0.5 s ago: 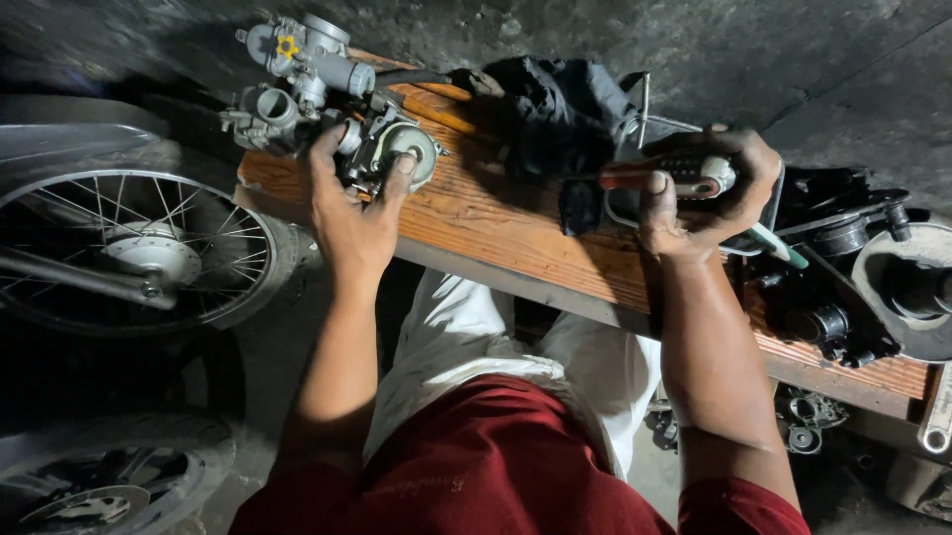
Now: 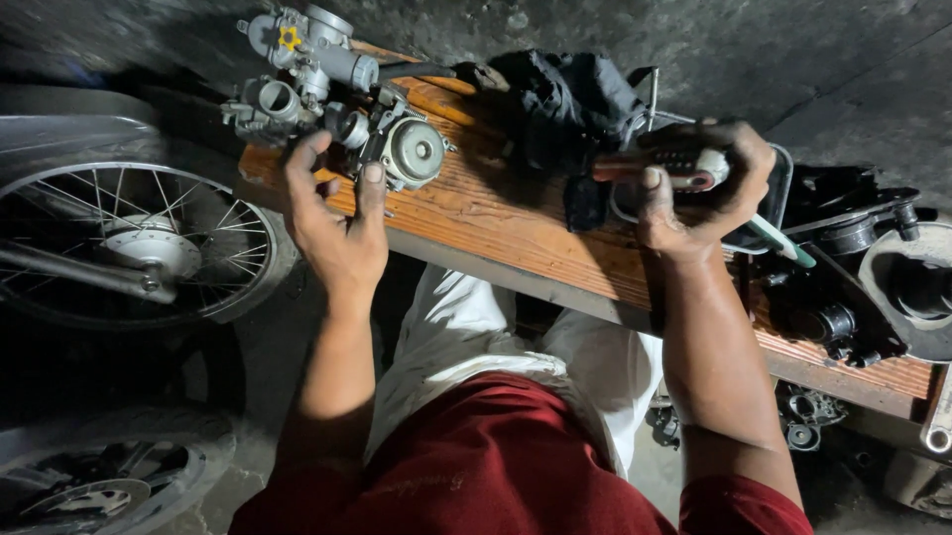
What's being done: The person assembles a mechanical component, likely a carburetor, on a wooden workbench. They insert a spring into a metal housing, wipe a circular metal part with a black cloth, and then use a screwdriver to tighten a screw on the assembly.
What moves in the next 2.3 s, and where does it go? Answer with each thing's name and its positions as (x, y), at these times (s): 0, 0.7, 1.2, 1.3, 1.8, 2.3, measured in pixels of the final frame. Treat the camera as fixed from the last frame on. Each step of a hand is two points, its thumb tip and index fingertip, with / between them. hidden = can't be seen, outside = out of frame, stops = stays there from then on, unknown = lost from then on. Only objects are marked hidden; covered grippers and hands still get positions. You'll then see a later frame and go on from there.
red and white handled screwdriver: (663, 169) (622, 122) (616, 126) (611, 126) (616, 145) (632, 122)
left hand: (374, 168)/(325, 139) (563, 146)/(576, 108) (568, 143)/(580, 123) (569, 148)/(578, 123) (574, 159)/(582, 141) (586, 131)/(606, 109)
right hand: (663, 171)/(719, 135) (619, 138)/(658, 110) (627, 135)/(665, 99) (629, 144)/(663, 104) (651, 189)/(666, 166) (652, 214)/(665, 201)

